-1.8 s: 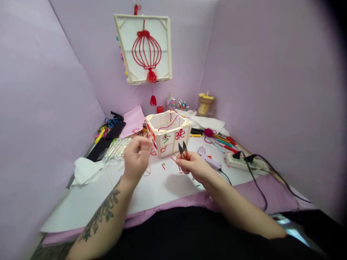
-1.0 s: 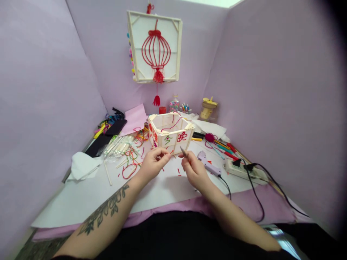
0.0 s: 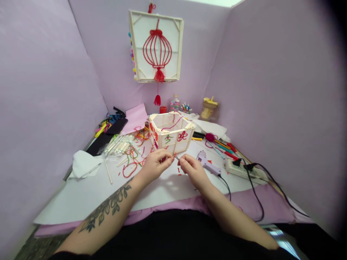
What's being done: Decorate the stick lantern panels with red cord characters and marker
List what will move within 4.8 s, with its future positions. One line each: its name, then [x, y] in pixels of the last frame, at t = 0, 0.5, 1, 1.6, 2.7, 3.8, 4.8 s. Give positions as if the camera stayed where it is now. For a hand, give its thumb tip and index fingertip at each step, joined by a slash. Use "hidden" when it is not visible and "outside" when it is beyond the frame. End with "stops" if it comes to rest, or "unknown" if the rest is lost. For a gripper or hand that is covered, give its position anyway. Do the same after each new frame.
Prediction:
orange thread snips: [181, 160] [180, 161] [178, 167] [170, 181] stops
lilac hot glue gun: [208, 164] [208, 164] [208, 164] [208, 164] [208, 164] [208, 164] [215, 155]
short red cord piece: [173, 155] [173, 156] [159, 146] [173, 156] hidden hidden hidden
left hand: [173, 158]/[173, 162] [173, 159]/[173, 162] [161, 147]/[161, 151] [171, 160]/[171, 158] [161, 151]/[158, 155] [159, 143]/[153, 151] [158, 144]/[153, 153]
right hand: [179, 159]/[180, 166] [179, 159]/[181, 168] [175, 168]/[174, 166] [175, 157]/[175, 160] [192, 141]/[193, 147] [170, 169]/[170, 174] [214, 159]/[214, 156]

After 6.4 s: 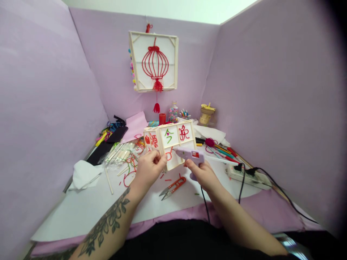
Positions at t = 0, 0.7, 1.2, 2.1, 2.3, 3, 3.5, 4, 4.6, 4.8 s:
lilac hot glue gun: [191, 156] [191, 155] [193, 154] [196, 154] [196, 157] [206, 169] [209, 176] stops

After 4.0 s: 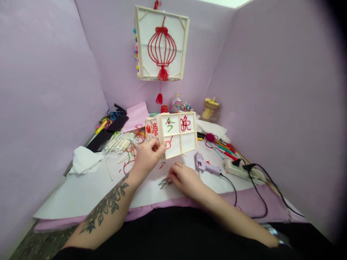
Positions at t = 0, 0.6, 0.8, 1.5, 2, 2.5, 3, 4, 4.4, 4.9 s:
right hand: [172, 173]/[171, 176] [180, 139]/[177, 141] [180, 138]/[176, 141] [185, 140]/[183, 139] [183, 149]/[181, 144] [179, 151]/[178, 147] [179, 151]/[178, 147] [185, 151]/[183, 149] [181, 153]/[177, 148] [183, 153]/[178, 148]

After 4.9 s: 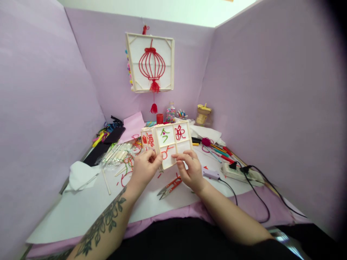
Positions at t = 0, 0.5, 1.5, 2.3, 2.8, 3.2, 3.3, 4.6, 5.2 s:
long red cord: [128, 163] [128, 163] [128, 163] [142, 168] [151, 170] [141, 160] [140, 161] [134, 160] [137, 165]
short red cord piece: [171, 148] [171, 148] [169, 157] stops
left hand: [161, 155]/[154, 164] [161, 155]/[154, 164] [151, 161]/[150, 163] [138, 170]/[138, 171] [150, 165]/[149, 170] [110, 140]/[110, 142] unknown
right hand: [179, 161]/[174, 157] [180, 162]/[176, 162] [197, 154]/[200, 147] [203, 163]/[204, 161] [156, 184]/[153, 173] [178, 175]/[174, 178] [177, 175]/[173, 175] [152, 175]/[152, 178] [176, 177]/[178, 181]

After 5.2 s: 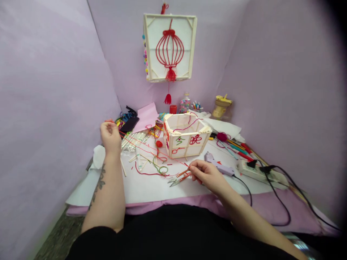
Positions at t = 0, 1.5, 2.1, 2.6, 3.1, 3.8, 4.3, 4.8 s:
orange thread snips: [181, 178] [193, 167] [189, 174] [188, 175] [188, 174] [186, 180] stops
long red cord: [150, 152] [170, 157] [168, 165] [169, 167] [169, 167] [174, 170] stops
short red cord piece: [182, 148] [182, 148] [182, 148] [182, 148] [182, 148] [182, 148] [181, 146] [182, 135]
left hand: [116, 126]/[114, 126] [171, 152]/[172, 151] [178, 160]/[176, 162] [178, 161]/[176, 163] [178, 162]/[176, 164] [169, 153]/[168, 151] [169, 150]/[169, 153] [172, 144]/[168, 147]
right hand: [187, 167]/[189, 172] [192, 172]/[192, 169] [185, 164]/[181, 174] [184, 164]/[183, 175] [183, 164]/[183, 175] [195, 166]/[192, 165] [204, 149]/[200, 144] [208, 142]/[207, 128]

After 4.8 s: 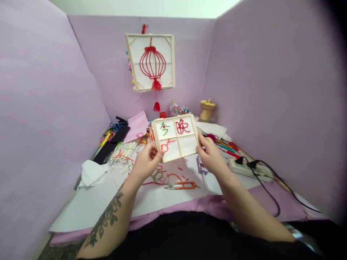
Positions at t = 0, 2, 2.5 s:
lilac hot glue gun: [202, 165] [235, 144] [196, 154]
right hand: [197, 145]/[195, 132] [221, 147]/[221, 149] [186, 159]/[190, 159]

